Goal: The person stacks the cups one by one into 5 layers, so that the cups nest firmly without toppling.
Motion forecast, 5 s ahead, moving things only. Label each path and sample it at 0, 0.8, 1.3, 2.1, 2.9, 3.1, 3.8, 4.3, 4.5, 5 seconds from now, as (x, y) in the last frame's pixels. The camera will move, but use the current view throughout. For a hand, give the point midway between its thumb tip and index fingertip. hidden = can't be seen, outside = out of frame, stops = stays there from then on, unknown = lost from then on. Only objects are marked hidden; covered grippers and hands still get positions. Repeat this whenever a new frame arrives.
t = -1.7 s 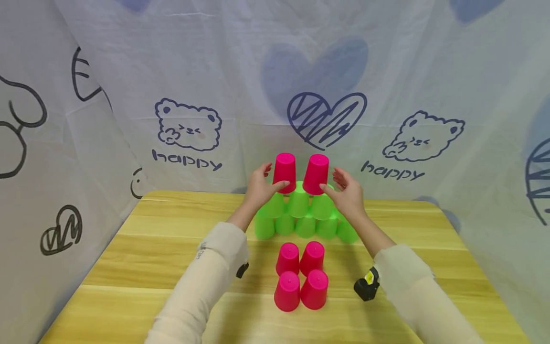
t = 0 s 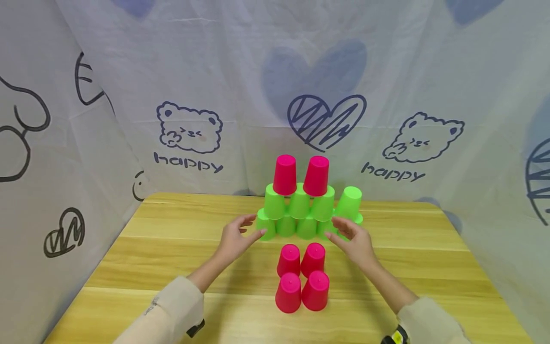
pink plastic cup: (314, 258) (314, 258) (314, 258) (313, 258) (315, 257) (316, 255) (326, 246) (333, 239) (334, 237) (339, 231)
pink plastic cup: (289, 293) (289, 293) (289, 293) (289, 293) (289, 293) (289, 293) (289, 293) (282, 287) (281, 283) (276, 275)
left hand: (260, 220) (265, 246) (273, 261) (284, 279) (287, 283) (287, 284) (289, 284) (283, 276) (281, 273) (277, 266)
right hand: (325, 224) (320, 240) (318, 246) (313, 251) (314, 249) (316, 246) (325, 237) (331, 230) (333, 227) (337, 223)

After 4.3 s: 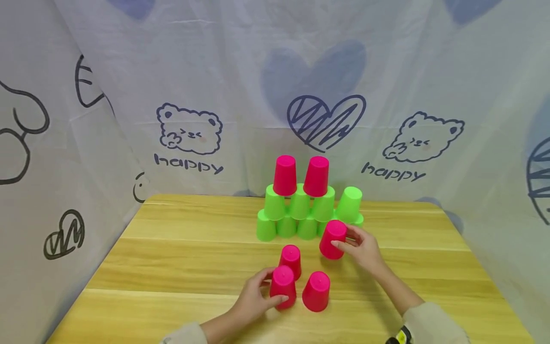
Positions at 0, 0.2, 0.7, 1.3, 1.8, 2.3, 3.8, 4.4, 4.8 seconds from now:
pink plastic cup: (333, 240) (335, 237) (340, 232) (347, 221) (350, 207) (350, 194) (346, 180) stops
pink plastic cup: (283, 288) (281, 284) (277, 276) (270, 268) (265, 255) (270, 247) (276, 214) (275, 209) (277, 200)
left hand: (283, 277) (282, 274) (277, 267) (270, 260) (266, 249) (271, 241) (274, 211) (273, 207) (276, 197)
right hand: (332, 231) (334, 228) (338, 223) (343, 214) (347, 200) (347, 187) (343, 173) stops

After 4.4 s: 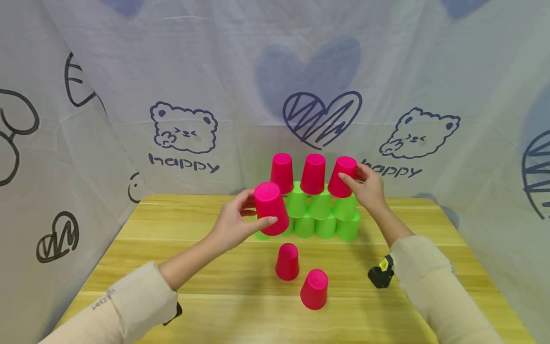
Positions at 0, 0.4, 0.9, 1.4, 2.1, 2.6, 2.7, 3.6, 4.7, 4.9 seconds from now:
pink plastic cup: (272, 208) (274, 199) (279, 184) (280, 171) (282, 150) (285, 142) (285, 141) (297, 142) stops
left hand: (269, 206) (272, 196) (276, 183) (278, 169) (279, 149) (281, 140) (282, 139) (296, 141) stops
right hand: (340, 169) (342, 169) (350, 174) (347, 186) (338, 207) (333, 224) (331, 229) (319, 267) (316, 279) (314, 279)

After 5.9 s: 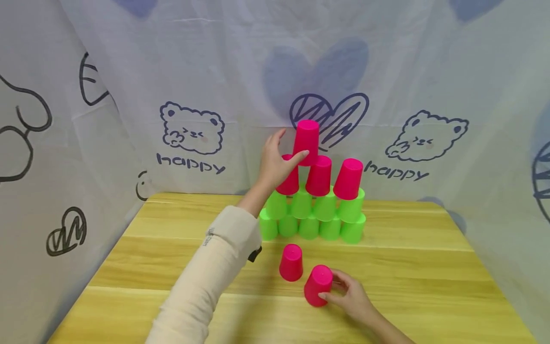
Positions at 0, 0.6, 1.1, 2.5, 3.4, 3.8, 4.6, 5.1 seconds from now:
pink plastic cup: (318, 286) (326, 275) (328, 264) (335, 239) (340, 223) (343, 211) (347, 194) (349, 184)
left hand: (293, 142) (283, 156) (279, 169) (281, 226) (290, 251) (291, 252) (290, 256) (290, 256)
right hand: (316, 278) (324, 267) (326, 256) (333, 233) (338, 218) (341, 207) (344, 190) (347, 181)

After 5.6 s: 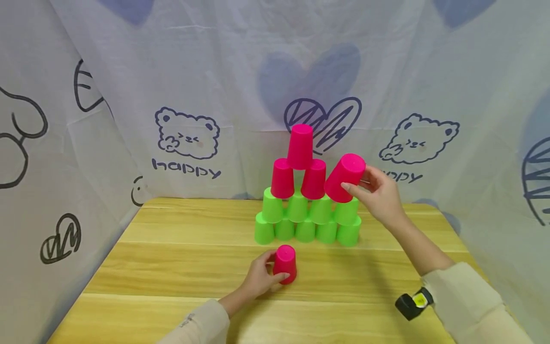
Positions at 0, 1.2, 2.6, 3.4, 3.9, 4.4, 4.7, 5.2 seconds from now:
pink plastic cup: (345, 178) (346, 153) (337, 148) stops
pink plastic cup: (285, 265) (274, 247) (271, 206) (277, 188) (287, 167) (292, 144) (295, 131) (302, 118)
left hand: (283, 257) (273, 242) (269, 206) (275, 189) (285, 168) (289, 147) (292, 135) (299, 122)
right hand: (342, 176) (342, 150) (334, 146) stops

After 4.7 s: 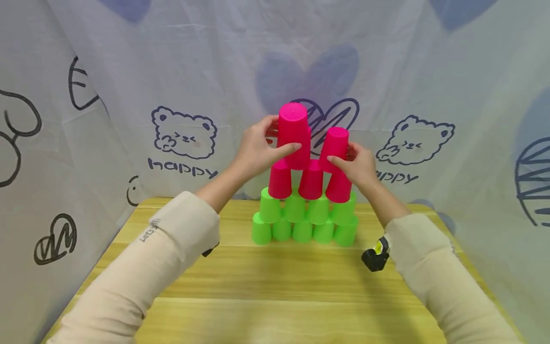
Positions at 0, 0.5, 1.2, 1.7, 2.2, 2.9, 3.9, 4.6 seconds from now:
pink plastic cup: (293, 131) (300, 118) (310, 108) (317, 110) (325, 110) stops
left hand: (290, 135) (297, 122) (307, 112) (313, 113) (319, 115) (317, 113) (309, 106) (272, 130)
right hand: (332, 151) (331, 151) (330, 151) (331, 151) (331, 151) (330, 151) (336, 150) (352, 162)

